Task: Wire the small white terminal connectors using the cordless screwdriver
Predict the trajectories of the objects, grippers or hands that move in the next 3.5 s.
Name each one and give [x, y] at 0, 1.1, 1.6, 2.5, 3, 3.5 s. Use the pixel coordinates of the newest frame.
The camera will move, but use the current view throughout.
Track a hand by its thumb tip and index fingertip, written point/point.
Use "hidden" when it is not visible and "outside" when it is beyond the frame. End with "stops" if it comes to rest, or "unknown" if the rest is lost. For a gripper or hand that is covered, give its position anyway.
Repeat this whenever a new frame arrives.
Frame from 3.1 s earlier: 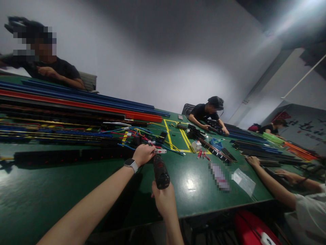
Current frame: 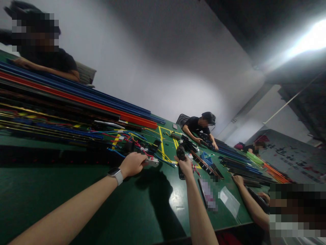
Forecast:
black cordless screwdriver: [181, 160] [170, 152] [171, 156] stops
short red wire: hidden hidden hidden [162, 158] [161, 160] [156, 166]

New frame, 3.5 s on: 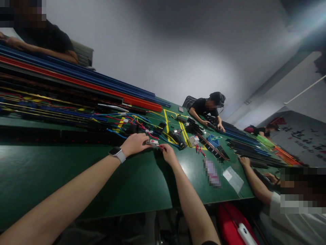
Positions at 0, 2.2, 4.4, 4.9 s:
left hand: [151, 145]/[148, 142] [154, 151]/[158, 149] [154, 148]/[158, 148] [152, 146]/[158, 146]

